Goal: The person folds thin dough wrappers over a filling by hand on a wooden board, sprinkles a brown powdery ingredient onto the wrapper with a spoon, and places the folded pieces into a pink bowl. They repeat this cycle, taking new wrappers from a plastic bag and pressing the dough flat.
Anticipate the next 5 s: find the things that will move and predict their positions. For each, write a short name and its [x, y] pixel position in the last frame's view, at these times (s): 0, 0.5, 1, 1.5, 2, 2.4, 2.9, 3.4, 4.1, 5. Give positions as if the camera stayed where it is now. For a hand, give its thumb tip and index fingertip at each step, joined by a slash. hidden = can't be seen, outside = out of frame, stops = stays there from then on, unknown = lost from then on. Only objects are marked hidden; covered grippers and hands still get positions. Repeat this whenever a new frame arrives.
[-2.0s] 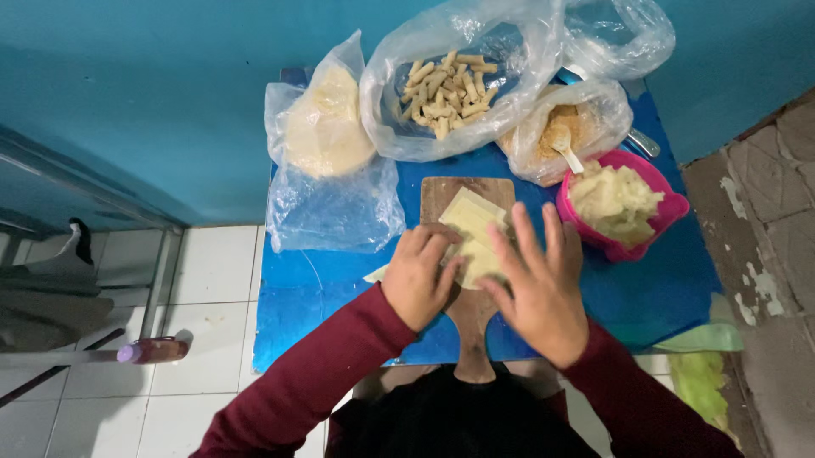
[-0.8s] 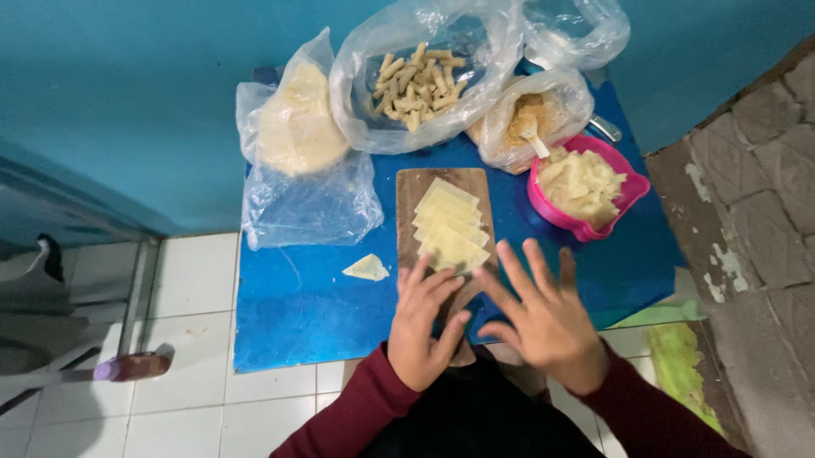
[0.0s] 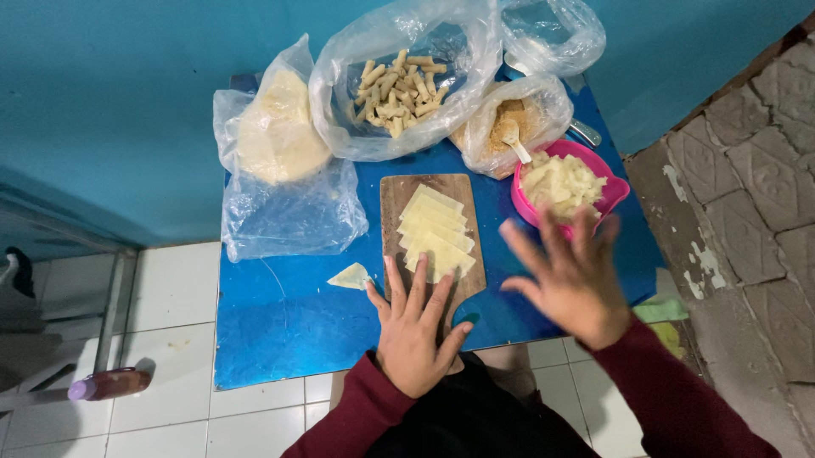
left hand: [469, 324]/[450, 270] [469, 319]/[447, 262] [469, 319]/[447, 263] [465, 316]/[444, 262] [449, 312]/[435, 260] [425, 274]/[405, 232] [419, 272]/[398, 233] stops
right hand: [502, 282]/[503, 226] [534, 225]/[539, 200] [525, 220]/[538, 197] [518, 212]/[530, 198] [516, 216]/[545, 208] [468, 248]/[425, 243] [467, 231]/[450, 236] [450, 205]/[417, 195] [503, 210]/[510, 176] [490, 212]/[507, 197]

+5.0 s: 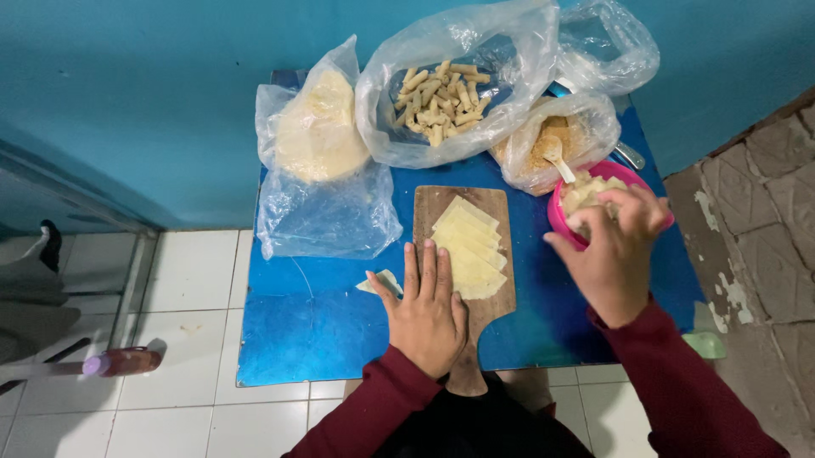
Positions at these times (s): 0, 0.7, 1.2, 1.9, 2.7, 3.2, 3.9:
right hand: [549, 236]/[575, 222] [512, 247]/[468, 232] [485, 233]/[442, 211] [483, 223]/[450, 202] [570, 247]/[582, 221] [566, 246]/[582, 234] [496, 222]/[464, 199]

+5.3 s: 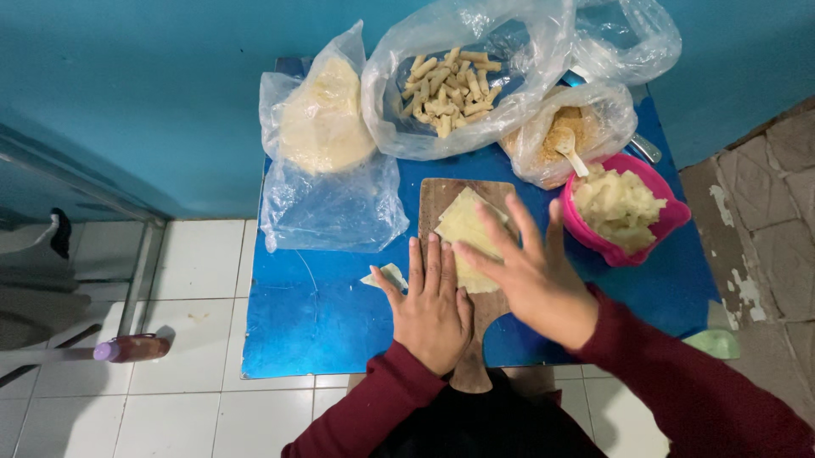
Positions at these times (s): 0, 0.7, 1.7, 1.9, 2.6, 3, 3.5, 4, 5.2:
left hand: [459, 292]/[443, 245] [459, 291]/[443, 243] [459, 291]/[442, 244] [459, 292]/[443, 244] [457, 293]/[441, 247] [459, 292]/[443, 247] [355, 424]/[357, 405] [359, 446]/[358, 432] outside
right hand: [509, 272]/[463, 243] [517, 275]/[466, 252] [492, 210]/[465, 183] [517, 224]/[484, 195] [516, 285]/[477, 256] [543, 299]/[506, 281] [566, 303]/[547, 270] [559, 297]/[549, 269] [565, 305]/[556, 277]

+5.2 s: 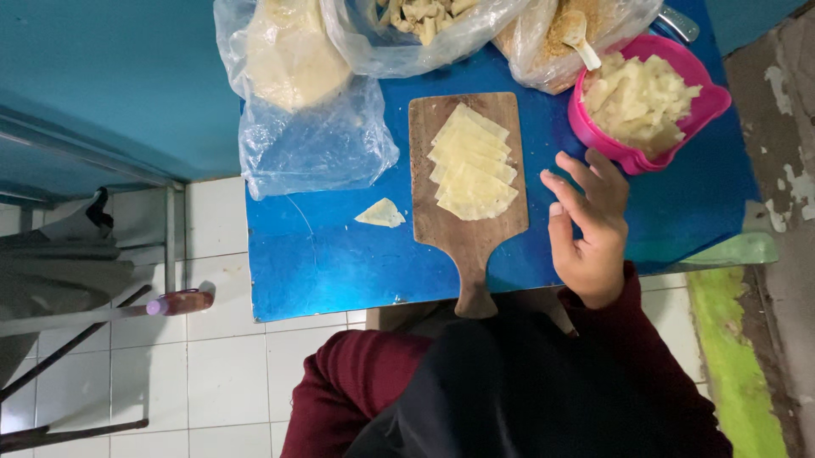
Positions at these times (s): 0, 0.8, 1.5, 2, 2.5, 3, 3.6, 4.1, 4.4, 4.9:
white plastic spoon: [581, 43] outside outside outside [564, 107] [518, 166] [605, 32] [582, 12] stops
thin pale dough wrapper: [476, 193] [476, 193] [476, 193] [476, 193] [476, 193] [476, 193] [483, 180] stops
left hand: [373, 377]/[369, 369] [325, 350]/[320, 342] [468, 189]/[448, 170] [463, 183]/[440, 178] [458, 198]/[442, 192] [455, 189]/[440, 182] [456, 187]/[447, 178] [472, 191]/[464, 173] [476, 184]/[476, 157] [468, 191]/[473, 176]
right hand: [557, 202]/[545, 175] outside outside outside [618, 91]/[594, 97] [556, 168]/[544, 160] [636, 74]/[625, 45] [509, 170]/[525, 161] [511, 181]/[519, 173] [510, 172]/[507, 152]

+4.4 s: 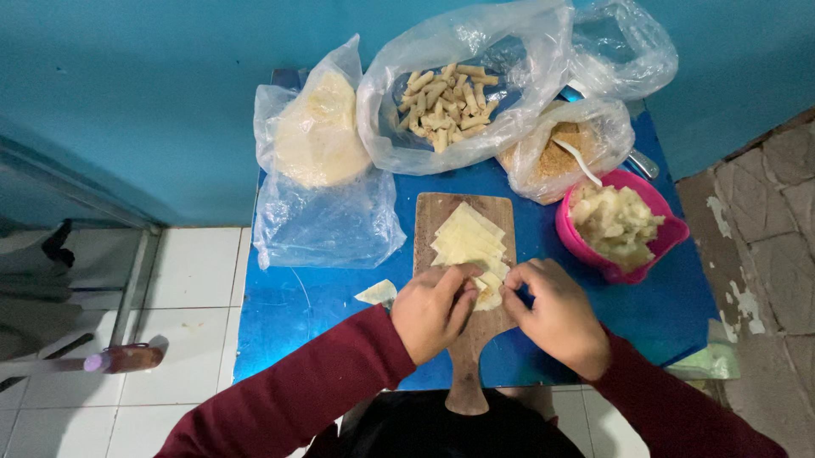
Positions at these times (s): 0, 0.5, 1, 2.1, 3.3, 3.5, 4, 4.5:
thin pale dough wrapper: [484, 288] [480, 288] [472, 285] [481, 272] [474, 274] [475, 276] [478, 274] [469, 275]
left hand: [475, 295]/[478, 270] [466, 299]/[472, 286] [476, 312]/[466, 285] [462, 276]/[456, 278] [459, 275]/[453, 276] [460, 278]/[452, 278] [459, 285]/[452, 280] [462, 283]/[454, 269]
right hand: [505, 292]/[514, 286] [506, 284]/[504, 266] [488, 292]/[487, 286] [505, 292]/[505, 279] [488, 298]/[489, 283] [489, 288]/[492, 274] [506, 285]/[510, 274] [477, 280]/[481, 264]

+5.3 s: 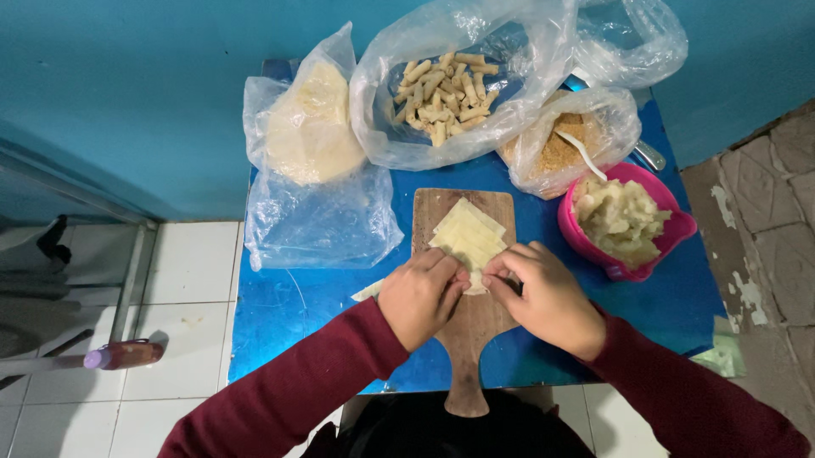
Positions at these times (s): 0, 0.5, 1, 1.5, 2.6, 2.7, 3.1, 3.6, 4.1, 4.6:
left hand: [463, 284]/[458, 277] [466, 288]/[464, 279] [465, 284]/[462, 277] [463, 282]/[472, 265] [467, 292]/[476, 270] [467, 294]/[473, 270] [467, 294]/[477, 268] [471, 297]/[477, 247] [473, 307]/[468, 271] [470, 308]/[469, 270]
right hand: [483, 284]/[492, 276] [482, 287]/[486, 277] [485, 286]/[484, 278] [489, 274]/[489, 265] [499, 289]/[493, 282] [499, 286]/[489, 280] [500, 274]/[498, 263] [482, 292]/[483, 280] [506, 305]/[504, 295] [495, 295]/[489, 289]

